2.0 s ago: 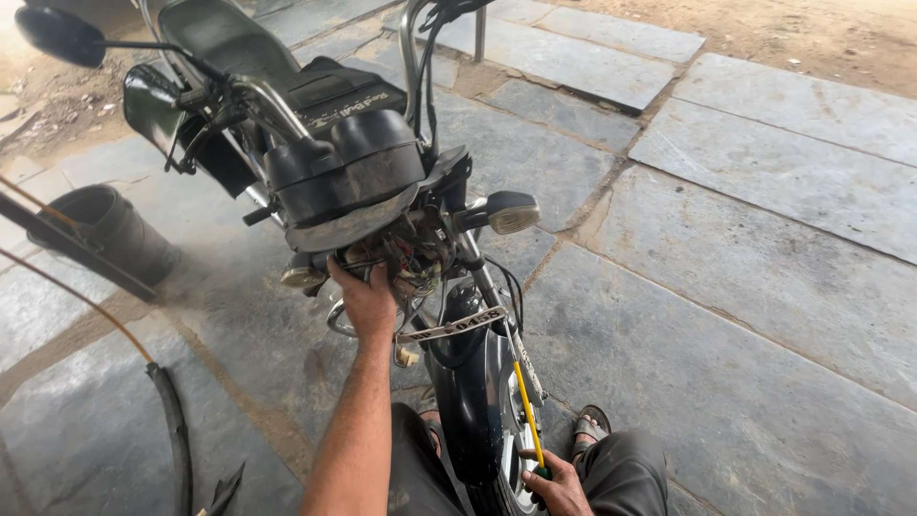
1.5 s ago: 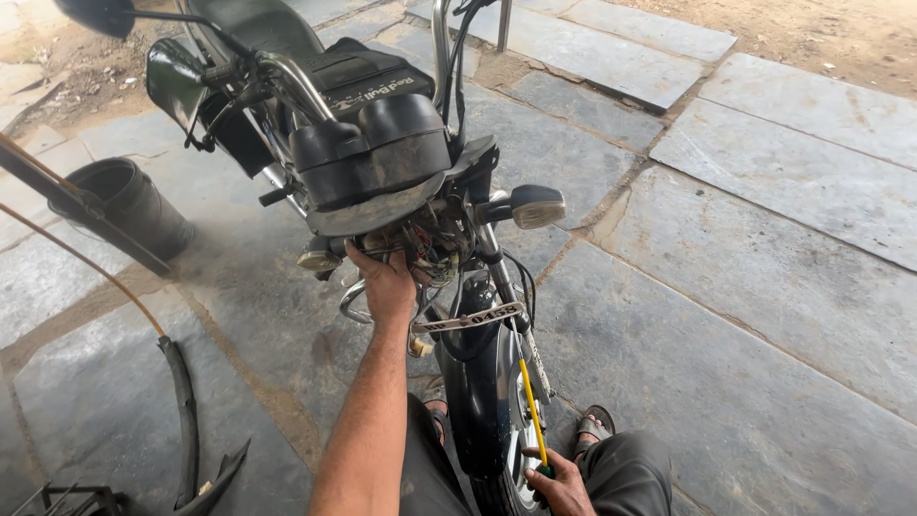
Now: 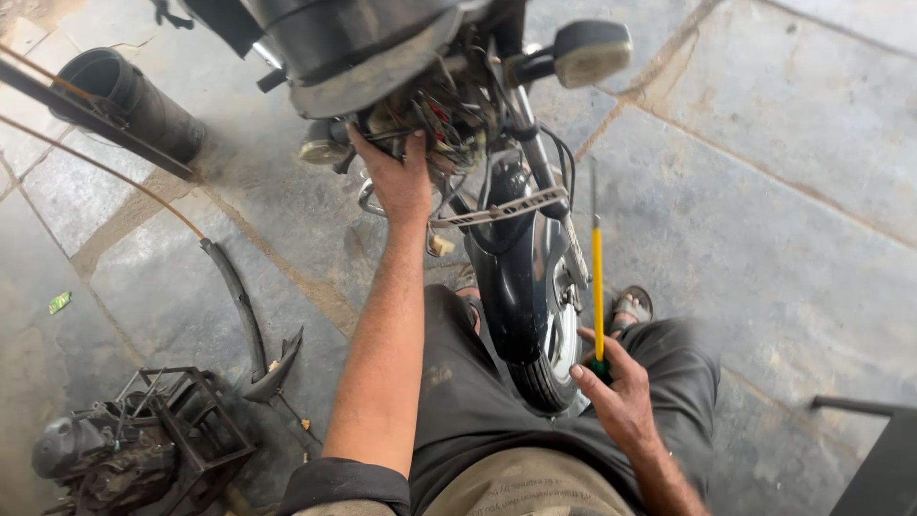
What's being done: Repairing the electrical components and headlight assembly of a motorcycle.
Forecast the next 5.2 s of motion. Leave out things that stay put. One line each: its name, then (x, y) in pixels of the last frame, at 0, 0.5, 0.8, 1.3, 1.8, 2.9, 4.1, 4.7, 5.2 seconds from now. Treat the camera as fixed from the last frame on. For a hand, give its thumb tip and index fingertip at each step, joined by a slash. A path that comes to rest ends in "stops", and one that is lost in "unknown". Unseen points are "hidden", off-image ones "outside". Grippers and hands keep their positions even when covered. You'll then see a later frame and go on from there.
long yellow screwdriver with green handle: (598, 275) (537, 273) (545, 267) (534, 289) (581, 303) (594, 277) (581, 132) (529, 198) (487, 233)
left hand: (420, 135)/(354, 126) (427, 127)/(345, 119) (421, 138)/(339, 130) (427, 92)/(404, 72) (507, 167)/(490, 151) (507, 168)/(501, 164) (503, 170)/(491, 155) (462, 180)/(448, 156) (458, 198)/(441, 174)
right hand: (572, 370)/(583, 333) (565, 390)/(579, 329) (571, 379)/(578, 330) (577, 391)/(575, 349) (615, 402)/(604, 358) (619, 373)/(613, 335) (602, 191)/(607, 167) (570, 216)/(566, 205) (532, 235)/(522, 225)

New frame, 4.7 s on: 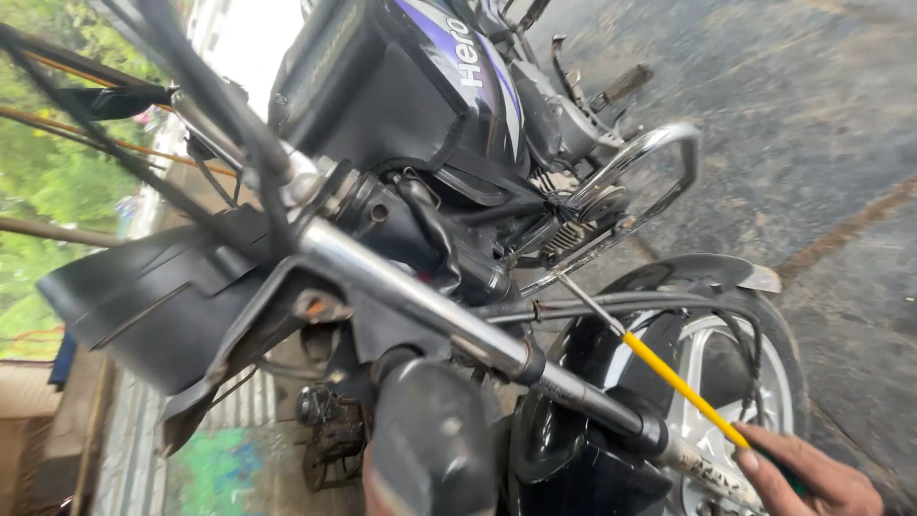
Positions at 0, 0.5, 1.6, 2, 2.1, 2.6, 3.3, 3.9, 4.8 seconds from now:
long yellow screwdriver with green handle: (679, 384) (630, 373) (641, 380) (613, 409) (608, 424) (626, 427) (612, 418) (599, 409) (558, 415)
left hand: (464, 434)/(461, 389) (454, 455)/(440, 414) (437, 486)/(420, 418) (478, 499)/(461, 430) (496, 513)/(479, 441) (481, 503)/(464, 459) (488, 504)/(465, 439) (482, 496)/(458, 434) (478, 488)/(430, 408)
right hand: (744, 454)/(748, 426) (701, 408)/(694, 382) (709, 485)/(704, 468) outside/(666, 496) outside/(653, 504) outside outside outside outside/(582, 504)

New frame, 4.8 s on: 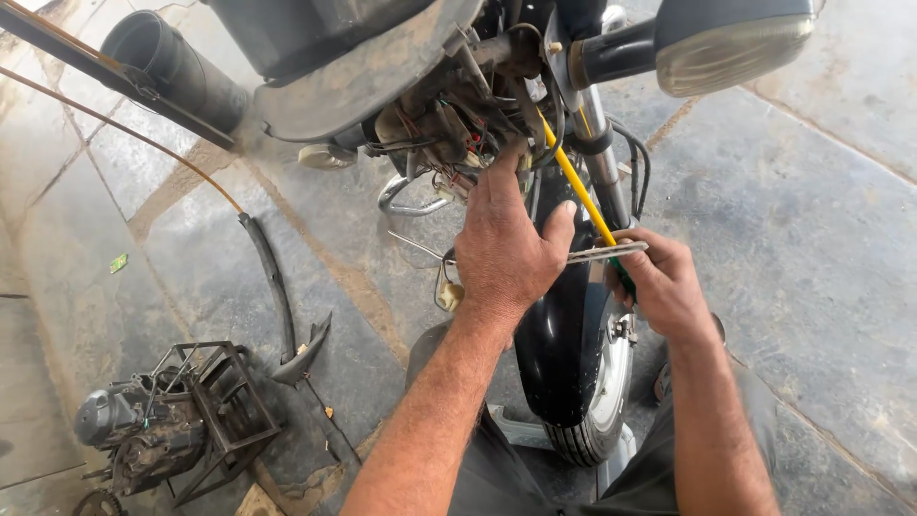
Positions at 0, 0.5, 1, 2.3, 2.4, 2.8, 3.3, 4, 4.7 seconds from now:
long yellow screwdriver with green handle: (573, 179) (579, 164) (575, 157) (554, 186) (556, 180) (568, 174) stops
right hand: (622, 246)/(603, 246) (618, 228)/(617, 216) (605, 216)/(614, 216) (589, 255)/(587, 272) (593, 251)/(589, 273) (594, 237)/(590, 244) (606, 242)/(590, 244) (631, 230)/(592, 248) (597, 237)/(595, 219)

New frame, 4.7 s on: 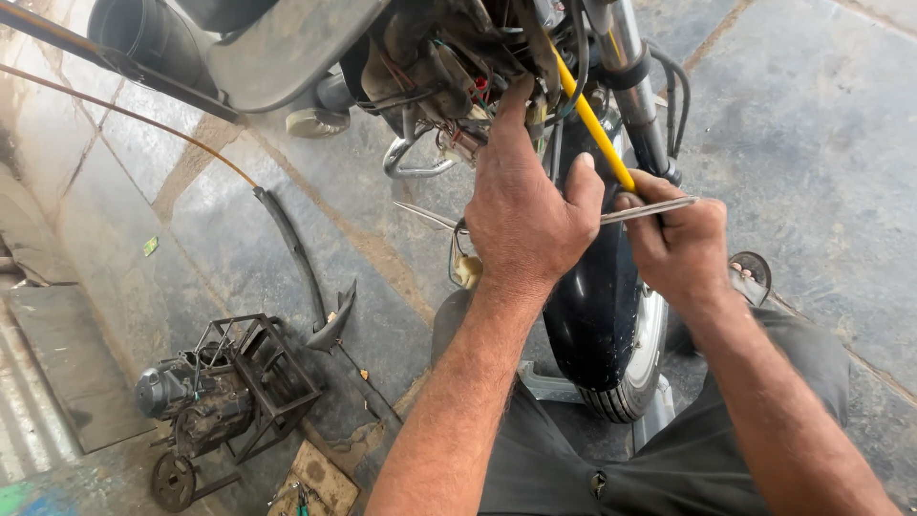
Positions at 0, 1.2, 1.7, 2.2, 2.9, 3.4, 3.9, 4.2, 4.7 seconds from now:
long yellow screwdriver with green handle: (592, 122) (576, 129) (565, 126) (554, 123) (556, 120) (549, 127) (559, 132) (570, 136) (577, 138)
right hand: (622, 196)/(619, 174) (602, 219)/(591, 205) (603, 200)/(584, 210) (550, 210)/(569, 197) (563, 199)/(575, 203) (574, 209)/(573, 217) (592, 221)/(586, 229) (592, 197)/(592, 205) (598, 201)/(603, 218)

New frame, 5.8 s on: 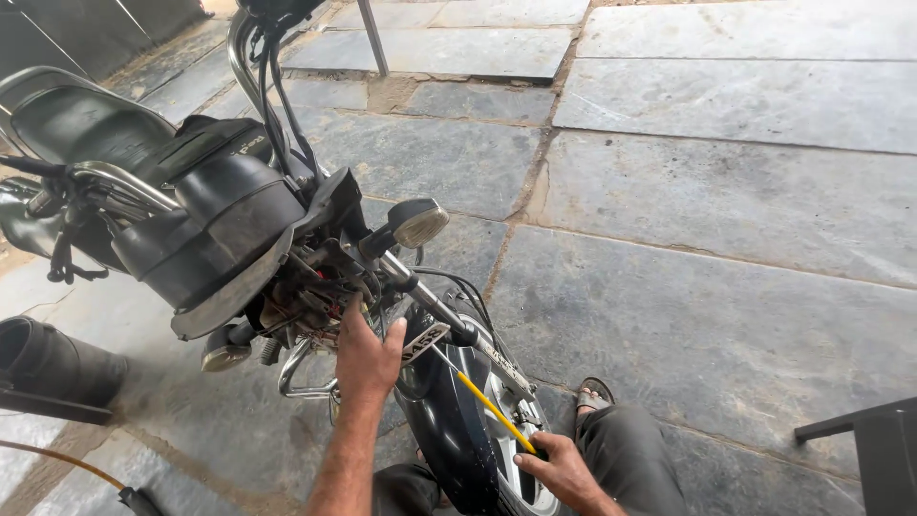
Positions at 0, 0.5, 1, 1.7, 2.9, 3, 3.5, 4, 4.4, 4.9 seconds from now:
long yellow screwdriver with green handle: (489, 406) (485, 386) (480, 379) (483, 377) (503, 367) (502, 366) (487, 379) (502, 371) (504, 375) (538, 364)
left hand: (401, 323)/(356, 294) (415, 346)/(388, 320) (413, 341)/(382, 327) (416, 341)/(379, 329) (417, 345)/(385, 333) (419, 341)/(385, 329) (426, 335)/(393, 330) stops
right hand: (516, 457)/(526, 458) (505, 437)/(515, 442) (504, 430)/(513, 429) (502, 439)/(501, 439) (520, 433)/(514, 422) (521, 429)/(514, 419) (516, 435)/(513, 429) (524, 432)/(522, 428) (526, 434)/(522, 430) (532, 421)/(540, 427)

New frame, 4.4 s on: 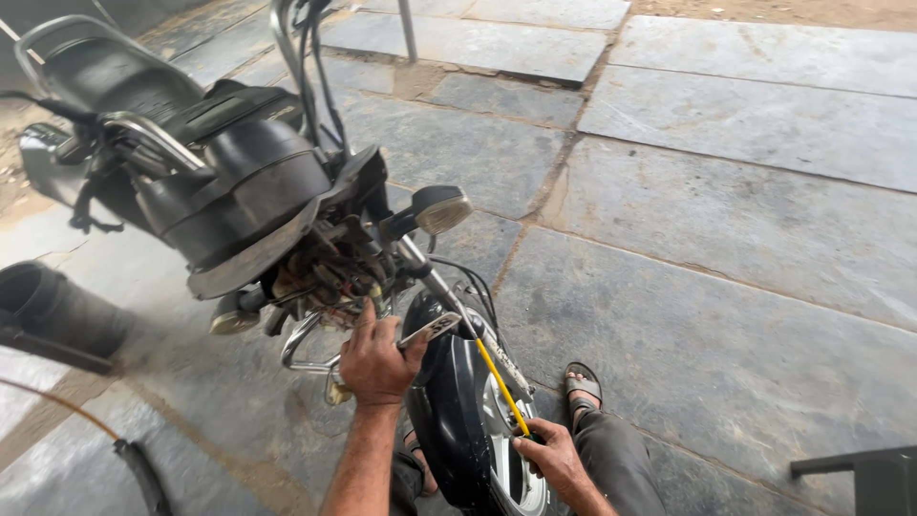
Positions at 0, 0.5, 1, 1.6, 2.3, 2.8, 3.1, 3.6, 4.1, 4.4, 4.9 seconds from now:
long yellow screwdriver with green handle: (499, 380) (533, 373) (532, 370) (525, 374) (502, 365) (501, 349) (492, 348) (499, 361) (501, 363) (509, 360) (513, 358)
right hand: (514, 441)/(511, 437) (521, 428)/(528, 436) (519, 418)/(527, 440) (513, 424)/(522, 443) (520, 407)/(517, 423) (518, 393)/(510, 396) (509, 396)/(505, 375) (520, 414)/(516, 381) (521, 416)/(518, 383) (521, 412)/(519, 382) (525, 411)/(524, 380)

